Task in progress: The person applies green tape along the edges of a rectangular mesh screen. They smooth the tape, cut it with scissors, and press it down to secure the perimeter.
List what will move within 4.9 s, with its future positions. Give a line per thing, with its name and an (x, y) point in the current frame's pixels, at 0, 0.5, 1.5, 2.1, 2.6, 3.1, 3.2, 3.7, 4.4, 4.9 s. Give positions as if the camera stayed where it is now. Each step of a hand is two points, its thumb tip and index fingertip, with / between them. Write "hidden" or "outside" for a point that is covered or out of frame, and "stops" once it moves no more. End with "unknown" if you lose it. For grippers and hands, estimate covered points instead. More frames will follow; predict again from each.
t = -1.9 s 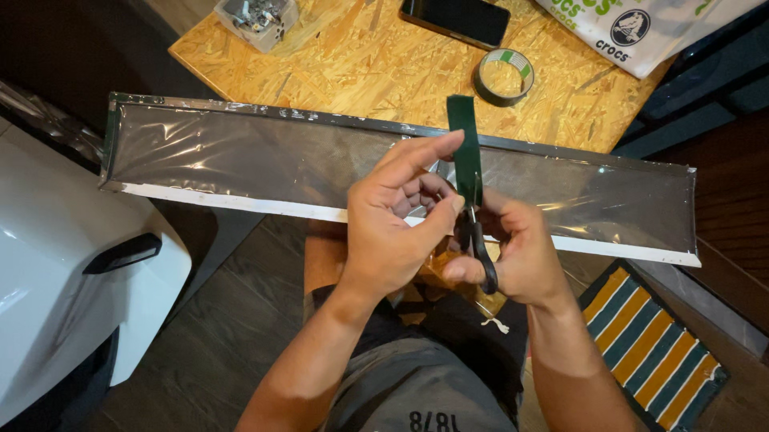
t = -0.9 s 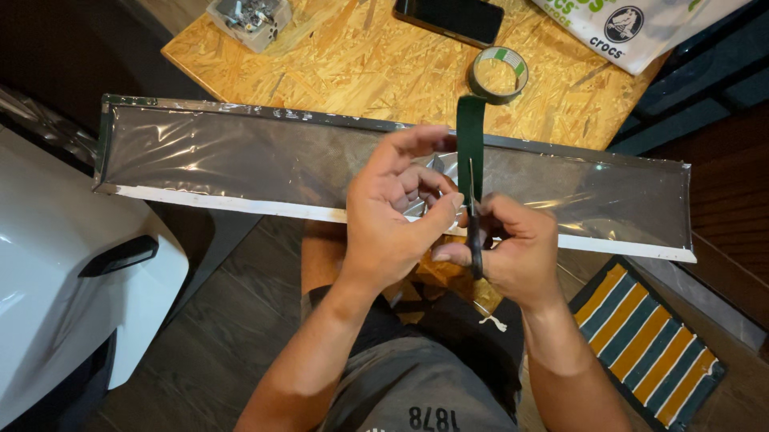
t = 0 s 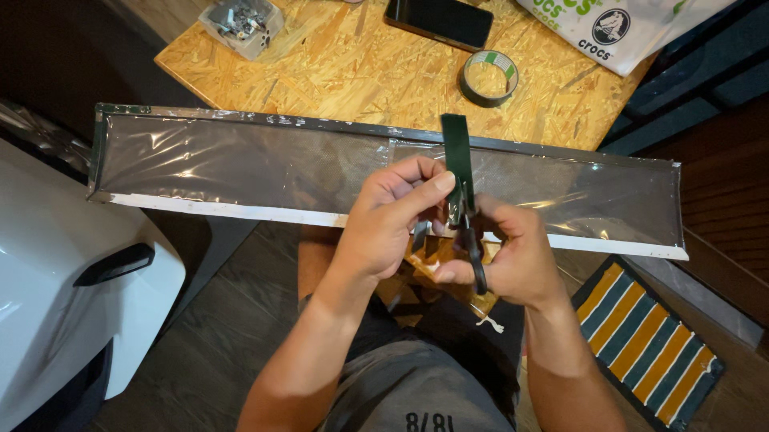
black and blue scissors: (470, 240) (482, 237) (485, 226) (478, 229) (484, 239) (487, 235) (488, 235) (488, 232) (497, 236) (490, 232)
dark green tape strip: (457, 166) (475, 181) (485, 178) (472, 184) (468, 191) (478, 191) (479, 190) (482, 191) (492, 195) (482, 183)
left hand: (443, 180)/(450, 186) (467, 194)/(464, 197) (476, 191)/(471, 193) (462, 174)/(455, 166) (453, 177)/(460, 185) (467, 187)/(463, 191) (471, 187)/(466, 193) (477, 186)/(470, 194) (487, 192)/(482, 194) (472, 178)/(468, 181)
right hand: (436, 279)/(445, 223) (446, 271)/(454, 205) (448, 255)/(467, 220) (444, 256)/(471, 237) (453, 279)/(462, 233) (453, 269)/(460, 217) (453, 269)/(463, 220) (453, 260)/(467, 221) (458, 266)/(478, 227) (455, 262)/(466, 233)

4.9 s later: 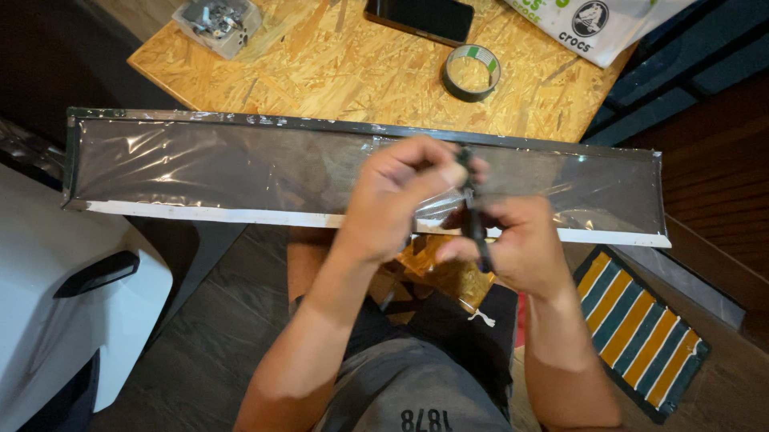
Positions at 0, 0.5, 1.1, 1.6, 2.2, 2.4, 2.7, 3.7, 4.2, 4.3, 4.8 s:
black and blue scissors: (475, 226) (425, 73) (399, 85) stops
dark green tape strip: (464, 178) (392, 169) (408, 192) (407, 223) (418, 202) (417, 199) (415, 195) (410, 193) (410, 193) stops
dark green tape strip: hidden (353, 133) (367, 182) (382, 207) hidden hidden hidden hidden hidden hidden hidden
left hand: (454, 172)/(451, 175) (351, 147)/(355, 148) (360, 188)/(388, 160) (380, 222)/(392, 210) (414, 243)/(413, 254) (418, 237)/(409, 251) (419, 218)/(404, 232) (413, 217)/(397, 230) (413, 218)/(396, 232) (414, 217)/(395, 233) (409, 234)/(399, 245)
right hand: (441, 257)/(451, 228) (421, 100)/(448, 77) (398, 107)/(408, 61) (412, 206)/(416, 192) (432, 194)/(433, 187) (430, 190)/(434, 187) (418, 179)/(425, 173) (414, 182)/(423, 175) (415, 174)/(429, 161) (418, 175)/(419, 165) (432, 216)/(412, 183)

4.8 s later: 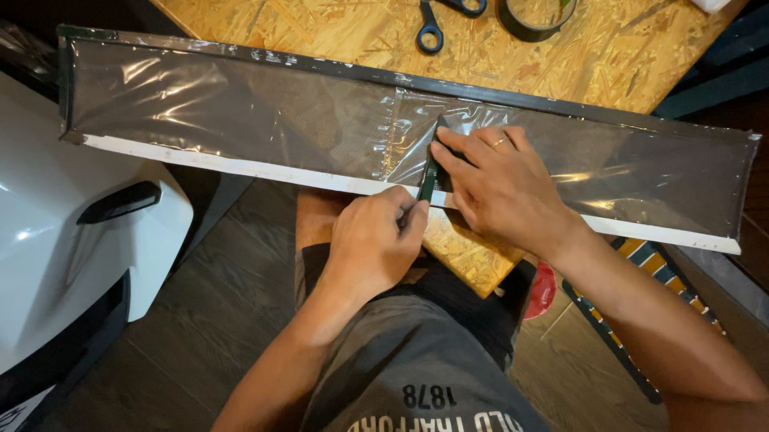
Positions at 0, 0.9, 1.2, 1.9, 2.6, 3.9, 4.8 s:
long rectangular mesh screen: (402, 137) (402, 137) (402, 137) (402, 137) (402, 137) (402, 137) (449, 149)
dark green tape strip: (431, 166) (430, 169) (433, 165) (435, 159) (429, 170) (580, 178) outside
left hand: (425, 206)/(413, 216) (417, 218)/(423, 233) (417, 218)/(425, 231) (416, 223)/(425, 232) (414, 219)/(425, 231) (420, 226)/(411, 186) (753, 139)/(749, 121)
right hand: (455, 186)/(436, 147) (430, 240)/(431, 159) (434, 258)/(426, 181) (428, 258)/(415, 195) (443, 181)/(454, 170) (591, 218)/(590, 195) outside

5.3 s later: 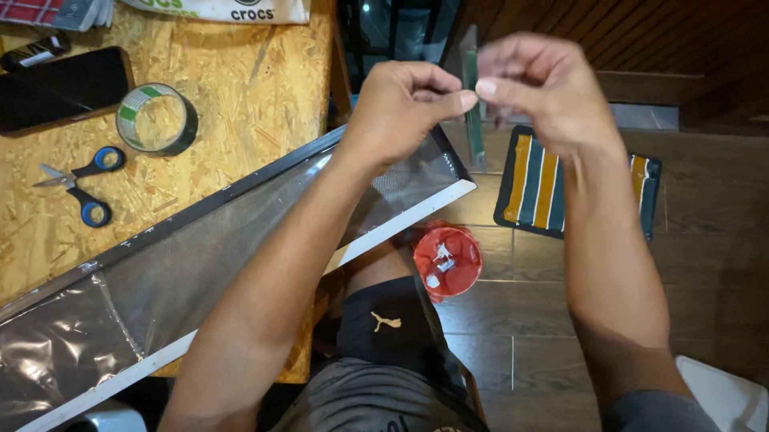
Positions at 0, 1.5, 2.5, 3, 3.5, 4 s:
dark green tape strip: (473, 98) (447, 134) (441, 136) (441, 135) (433, 124) (431, 123)
left hand: (476, 96)/(469, 91) (392, 115)/(379, 104) (391, 115)/(377, 103) (391, 114)/(377, 105) (402, 112)/(391, 80) (421, 118)/(430, 97)
right hand: (480, 91)/(481, 66) (446, 127)/(449, 126) (437, 126)/(441, 125) (436, 131)/(446, 119) (437, 151)/(439, 128) (439, 146)/(437, 131)

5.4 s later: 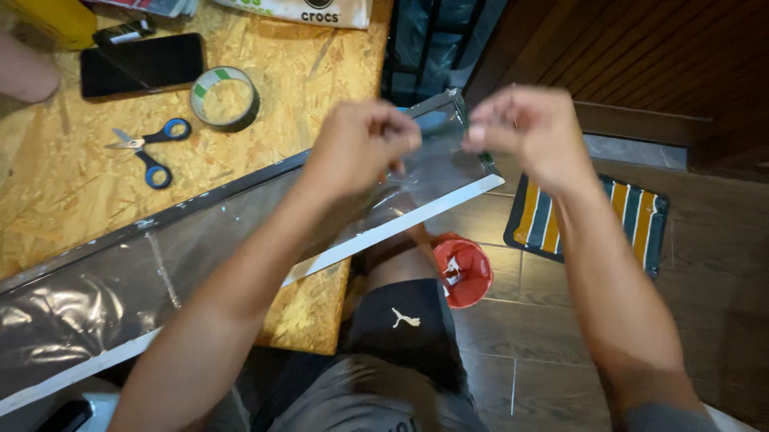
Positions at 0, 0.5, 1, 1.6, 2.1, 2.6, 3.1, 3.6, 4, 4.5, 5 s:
long rectangular mesh screen: (180, 266) (180, 266) (180, 266) (180, 266) (180, 266) (172, 274) (169, 276) (168, 275) (185, 265) (185, 265) (129, 284)
dark green tape strip: (435, 142) (434, 105) (431, 107) (432, 106) (427, 108) (418, 114) (407, 115) (409, 115) (419, 103) stops
left hand: (415, 141)/(414, 137) (408, 109)/(405, 104) (410, 109)/(406, 104) (407, 111)/(402, 106) (407, 105)/(403, 109) (400, 130)/(393, 113) (404, 128)/(397, 115) (400, 132)/(395, 112) (303, 193)/(288, 187) outside outside
right hand: (473, 133)/(475, 119) (451, 90)/(452, 89) (450, 91)/(453, 86) (452, 89)/(457, 78) (428, 93)/(431, 85) (424, 103)/(429, 110) (400, 117)/(440, 114) (391, 125)/(447, 109) (560, 69)/(552, 103) (453, 269)/(436, 260) outside

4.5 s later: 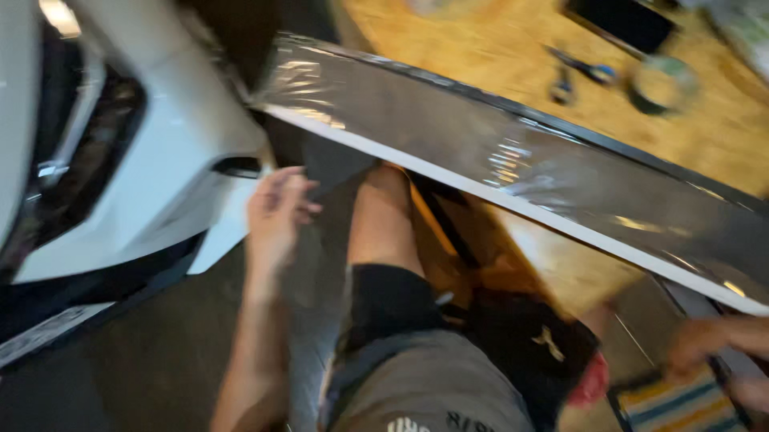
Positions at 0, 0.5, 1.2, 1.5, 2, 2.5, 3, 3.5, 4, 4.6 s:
long rectangular mesh screen: (511, 162) (470, 141) (400, 143) (427, 165) (489, 187) (562, 209) (550, 221) (553, 215) (556, 215) (545, 212)
left hand: (298, 176)/(302, 165) (237, 85)/(272, 81) (239, 133)/(251, 139) (245, 145)/(253, 146) (431, 101)/(421, 80) outside outside outside stops
right hand: (703, 377)/(681, 353) (294, 137)/(293, 118) (262, 136)/(269, 129) (262, 159)/(257, 135) outside outside outside outside outside (767, 337)/outside

